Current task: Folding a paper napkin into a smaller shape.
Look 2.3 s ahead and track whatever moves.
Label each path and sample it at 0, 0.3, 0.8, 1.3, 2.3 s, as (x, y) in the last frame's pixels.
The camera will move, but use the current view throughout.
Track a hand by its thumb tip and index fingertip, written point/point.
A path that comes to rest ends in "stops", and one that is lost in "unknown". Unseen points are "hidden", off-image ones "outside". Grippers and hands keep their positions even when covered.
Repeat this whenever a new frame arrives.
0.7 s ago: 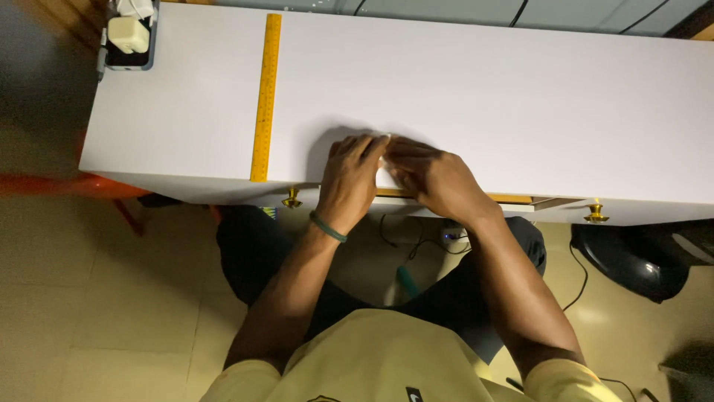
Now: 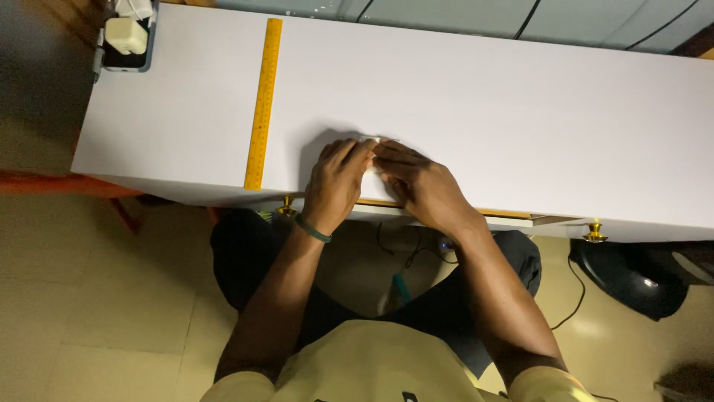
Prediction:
folded white paper napkin: (371, 163) (377, 175) (360, 181) (364, 160) (363, 179)
left hand: (370, 161)/(372, 141) (362, 162)/(372, 138) (342, 155)/(364, 125) (356, 152)/(368, 130) (350, 145)/(350, 109)
right hand: (386, 179)/(376, 162) (392, 197)/(377, 180) (369, 206)/(361, 192) (368, 184)/(361, 165) (376, 205)/(368, 191)

